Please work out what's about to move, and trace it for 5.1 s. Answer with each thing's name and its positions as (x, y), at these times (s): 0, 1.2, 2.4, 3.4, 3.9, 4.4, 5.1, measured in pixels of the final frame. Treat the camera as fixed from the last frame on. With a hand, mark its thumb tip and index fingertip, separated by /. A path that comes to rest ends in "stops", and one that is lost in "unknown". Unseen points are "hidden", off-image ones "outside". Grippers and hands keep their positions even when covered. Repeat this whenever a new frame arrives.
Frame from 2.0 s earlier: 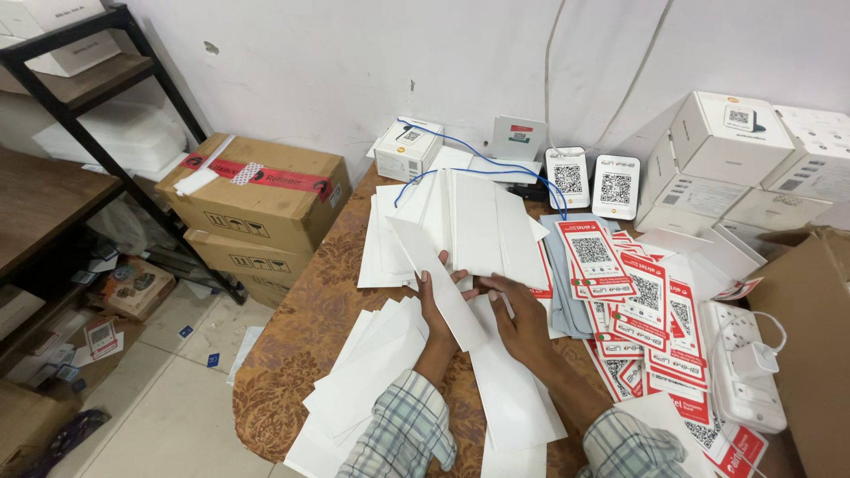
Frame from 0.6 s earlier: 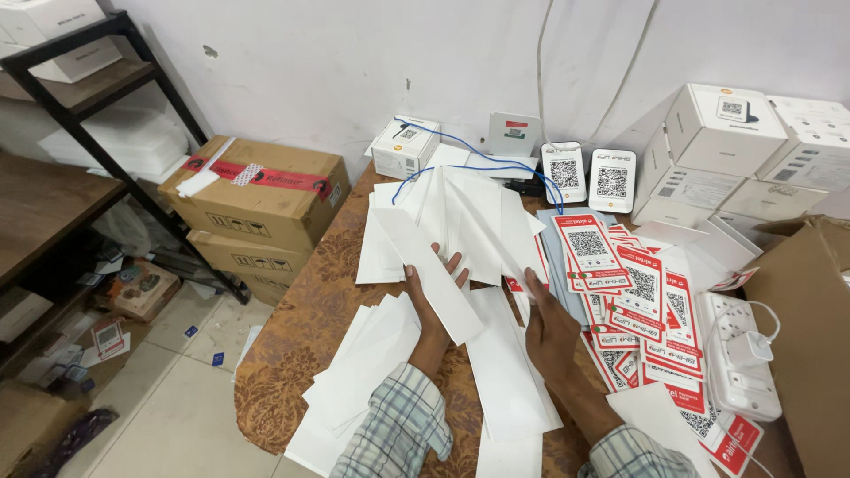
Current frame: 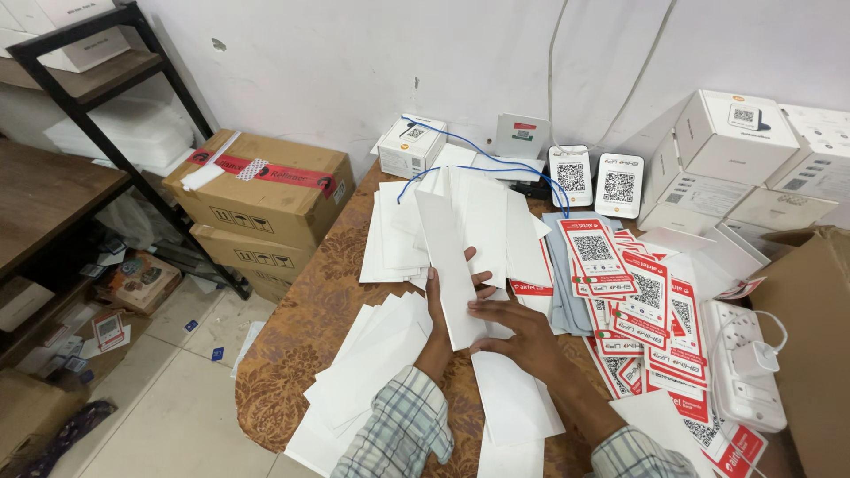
stack of white envelopes: (450, 270) (443, 274) (429, 271) (439, 272) (419, 272) (415, 275) (423, 275)
white envelope: hidden hidden (483, 234) (461, 263) hidden hidden hidden
left hand: (427, 269)/(467, 251) (437, 270)/(427, 251) (423, 266)/(413, 252) (426, 269)/(424, 253) (407, 272)/(428, 250) (414, 271)/(397, 258) (416, 273)/(406, 259)
right hand: (475, 347)/(473, 309) (548, 299)/(555, 270) (485, 295)/(486, 263) (504, 305)/(497, 280) (469, 330)/(457, 304) (479, 290)/(484, 260) (508, 298)/(503, 281)

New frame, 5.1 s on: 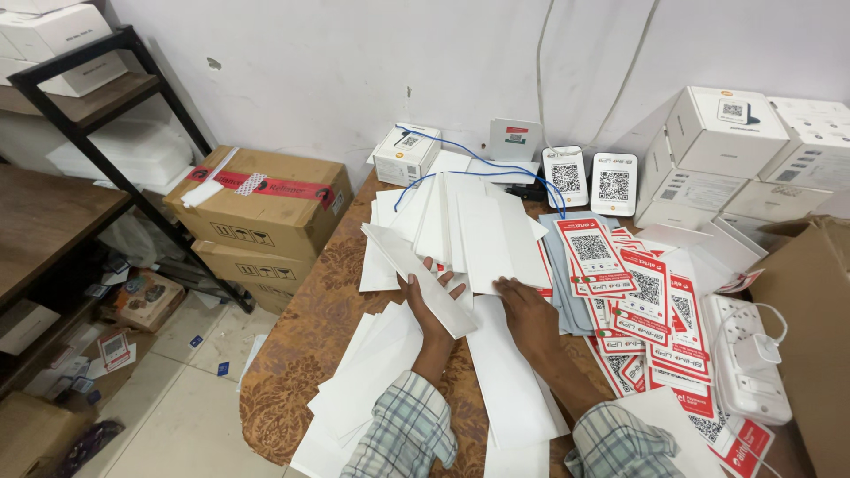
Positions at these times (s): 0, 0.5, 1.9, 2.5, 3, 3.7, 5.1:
white envelope: hidden hidden (514, 241) (523, 242) (436, 269) hidden hidden
left hand: (412, 277)/(402, 264) (410, 278)/(402, 266) (416, 274)/(412, 261) (419, 276)/(433, 259) (410, 273)/(436, 258) (415, 273)/(403, 259) (413, 273)/(437, 255)
right hand: (505, 299)/(498, 282) (508, 301)/(507, 280) (495, 310)/(496, 281) (535, 292)/(537, 276) (459, 344)/(455, 307) (478, 286)/(483, 256) (474, 319)/(462, 298)

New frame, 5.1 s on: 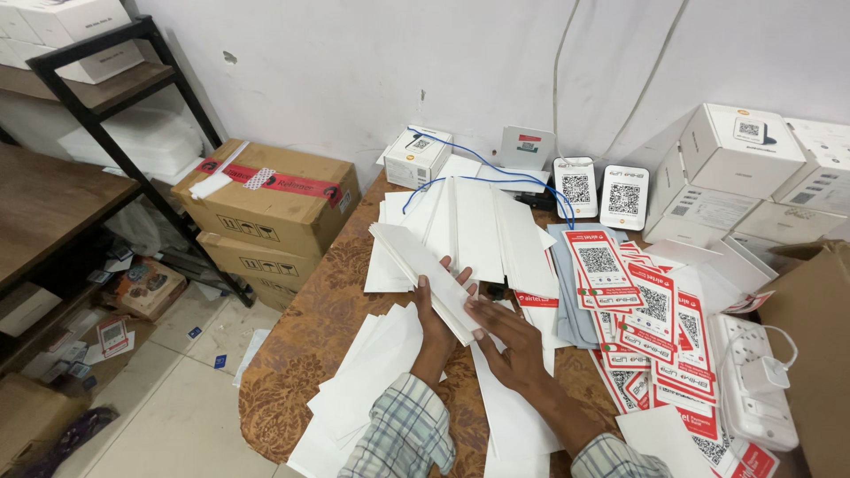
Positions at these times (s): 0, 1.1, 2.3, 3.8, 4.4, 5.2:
stack of white envelopes: (429, 281) (423, 282) (418, 282) (451, 290) (452, 291) (442, 286)
left hand: (422, 277)/(446, 260) (422, 277)/(417, 265) (421, 275)/(407, 266) (453, 286)/(453, 267) (453, 287)/(452, 268) (444, 285)/(446, 268)
right hand: (482, 326)/(471, 304) (518, 294)/(519, 266) (479, 296)/(483, 263) (518, 299)/(543, 273) (565, 296)/(565, 286) (484, 343)/(478, 318)

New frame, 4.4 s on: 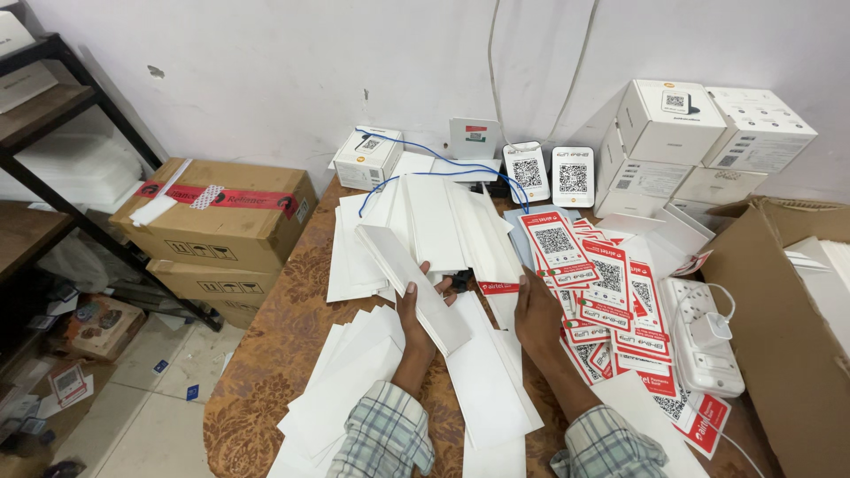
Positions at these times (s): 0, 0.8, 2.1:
white envelope: hidden (482, 237) (491, 264)
right hand: (523, 279)/(524, 270) (448, 336)/(440, 312) (523, 319)/(523, 302)

